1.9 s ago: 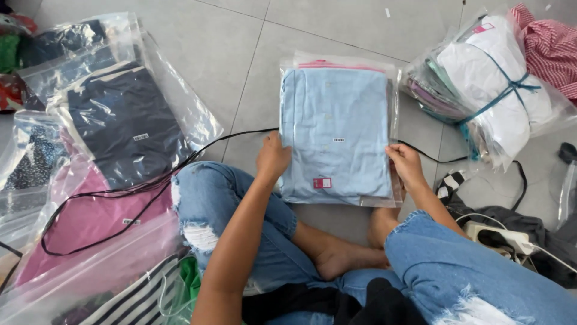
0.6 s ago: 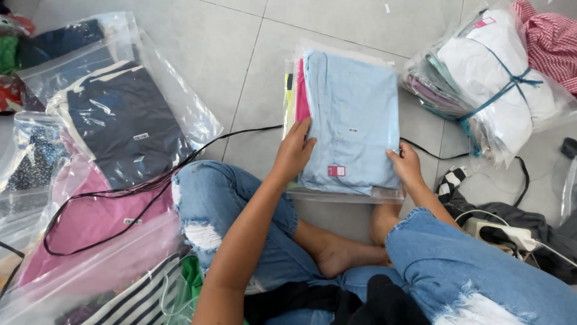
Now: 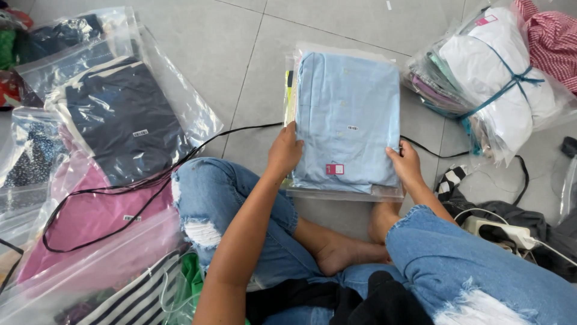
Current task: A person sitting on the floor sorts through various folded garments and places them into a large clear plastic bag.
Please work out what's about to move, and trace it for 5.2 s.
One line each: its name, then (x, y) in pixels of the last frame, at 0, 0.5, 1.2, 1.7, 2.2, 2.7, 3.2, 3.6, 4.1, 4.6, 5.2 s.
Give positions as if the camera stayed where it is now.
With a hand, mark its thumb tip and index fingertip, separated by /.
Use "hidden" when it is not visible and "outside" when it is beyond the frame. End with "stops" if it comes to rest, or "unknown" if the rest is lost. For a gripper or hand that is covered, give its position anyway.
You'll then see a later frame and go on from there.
bagged light blue shirt: (348, 122) (348, 122) (343, 122) (340, 123) (337, 123) (337, 125) stops
bagged black-and-white striped top: (140, 295) (140, 295) (140, 295) (140, 295) (140, 295) (140, 295) (140, 295) (140, 295) (133, 304) (120, 315) (109, 194)
left hand: (301, 143)/(292, 125) (300, 143)/(292, 124) (297, 144)/(287, 132) (294, 146)/(288, 139) (292, 146)/(286, 141) (293, 148)/(284, 142) (169, 196)/(162, 200) (102, 251)/(84, 251) (84, 273)/(16, 306) (48, 298)/(38, 297) (39, 98)/outside
right hand: (388, 149)/(395, 143) (387, 150)/(398, 145) (375, 151)/(391, 142) (372, 153)/(387, 140) (346, 169)/(354, 137) (346, 175)/(358, 140) (346, 170)/(357, 139) stops

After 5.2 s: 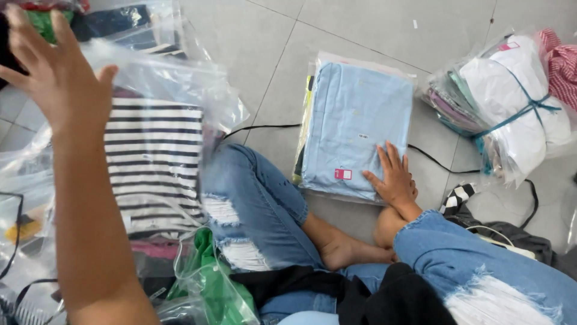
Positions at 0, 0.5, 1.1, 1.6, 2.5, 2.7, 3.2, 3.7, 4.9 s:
bagged black-and-white striped top: (149, 158) (157, 156) (249, 80) (354, 110) (366, 135) (367, 133) (367, 134) (364, 132) (370, 126)
bagged dark floral garment: hidden hidden (161, 154) (161, 154) (161, 154) (161, 154) (161, 154) (161, 154) (184, 137)
left hand: (105, 63)/(53, 15) (121, 161)/(94, 158) (241, 37)/(226, 44) (306, 131)/(289, 125) (313, 144)/(313, 137) (310, 145)/(311, 137) (307, 143)/(305, 140) (307, 144)/(305, 141) (220, 147)/(218, 148)
right hand: (365, 173)/(379, 146) (366, 171)/(380, 146) (367, 172)/(382, 146) (376, 172)/(400, 144) (403, 159)/(406, 160) (412, 153)/(413, 152) (399, 160)/(406, 160) (357, 182)/(363, 149) (360, 176)/(372, 148)

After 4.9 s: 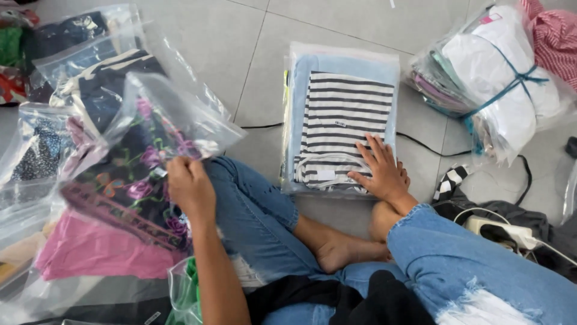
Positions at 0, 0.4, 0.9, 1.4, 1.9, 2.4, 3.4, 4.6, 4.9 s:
bagged dark floral garment: (140, 172) (317, 164) (335, 150) (370, 118) (342, 130) (348, 127) (344, 123) (343, 127) (343, 128)
left hand: (195, 165)/(193, 165) (381, 190)/(378, 184) (292, 143)/(273, 139) (300, 135)/(303, 136) (298, 147)/(291, 141) (301, 154)/(290, 151) (305, 176)/(283, 140) (306, 183)/(284, 161) (299, 190)/(285, 170)
right hand: (348, 173)/(356, 143) (352, 169)/(361, 138) (454, 129)/(406, 130) (515, 88)/(468, 88) (380, 155)/(386, 148) (405, 137)/(408, 134) (345, 183)/(354, 141) (346, 185)/(355, 145) (346, 186)/(354, 146)

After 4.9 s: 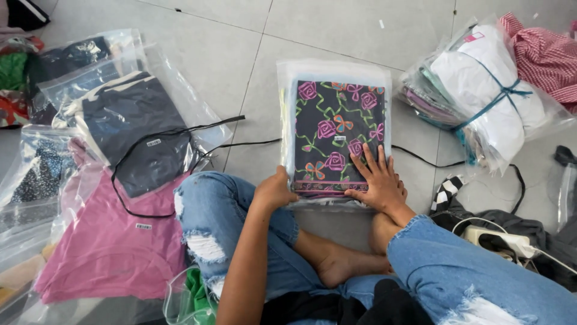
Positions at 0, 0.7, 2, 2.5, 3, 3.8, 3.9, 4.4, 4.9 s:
bagged bright pink top: (113, 242) (113, 242) (131, 240) (110, 250) (78, 266) (141, 224) (138, 221) (79, 227) (326, 147)
bagged navy garment with cream trim: (135, 129) (135, 129) (141, 138) (83, 164) outside (111, 134) stops
long black cord: (206, 153) (206, 153) (206, 153) (167, 163) (116, 175) (202, 125) stops
left hand: (298, 200)/(283, 180) (225, 145)/(207, 139) (104, 152)/(104, 155) unknown
right hand: (344, 195)/(351, 155) (342, 192)/(349, 153) (345, 194)/(351, 157) (345, 192)/(351, 154) (347, 193)/(353, 155) (348, 191)/(354, 154) (348, 192)/(354, 154) (347, 190)/(353, 154) (358, 191)/(362, 162)

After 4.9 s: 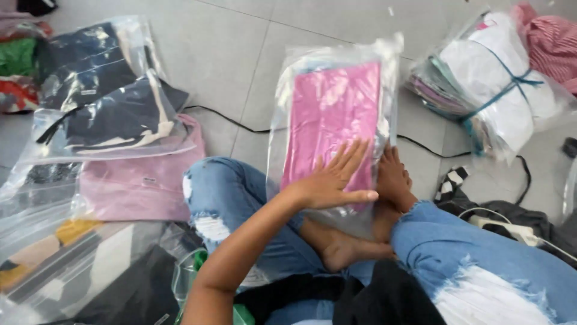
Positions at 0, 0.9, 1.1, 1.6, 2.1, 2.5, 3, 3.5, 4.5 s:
bagged bright pink top: (332, 131) (352, 133) (358, 138) (473, 103) (357, 122) (354, 125) stops
left hand: (374, 200)/(367, 143) (310, 150)/(313, 137) (323, 151)/(320, 144) (324, 150)/(319, 147) (319, 145)/(314, 146) (312, 143)/(312, 149) (304, 145)/(303, 149) stops
right hand: (362, 179)/(366, 150) (412, 134)/(397, 143) (397, 149)/(399, 134) (483, 91)/(475, 55) (394, 133)/(399, 124) (407, 144)/(414, 133) (405, 139)/(412, 126) (390, 152)/(399, 148) (354, 176)/(363, 143)

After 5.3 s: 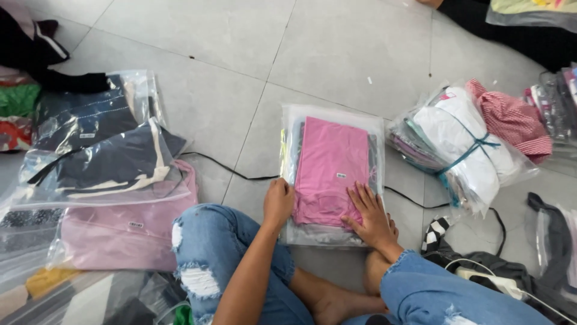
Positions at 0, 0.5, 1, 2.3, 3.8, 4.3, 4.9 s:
bagged black garment: (140, 305) (140, 305) (140, 305) (140, 305) (129, 272) (119, 273) (113, 275)
left hand: (290, 189)/(288, 193) (289, 189)/(287, 194) (283, 188)/(282, 193) (282, 186)/(274, 188) (22, 202)/outside unknown
right hand: (341, 220)/(348, 190) (342, 221)/(349, 190) (342, 224)/(352, 189) (327, 219)/(329, 179) (325, 215)/(329, 177) stops

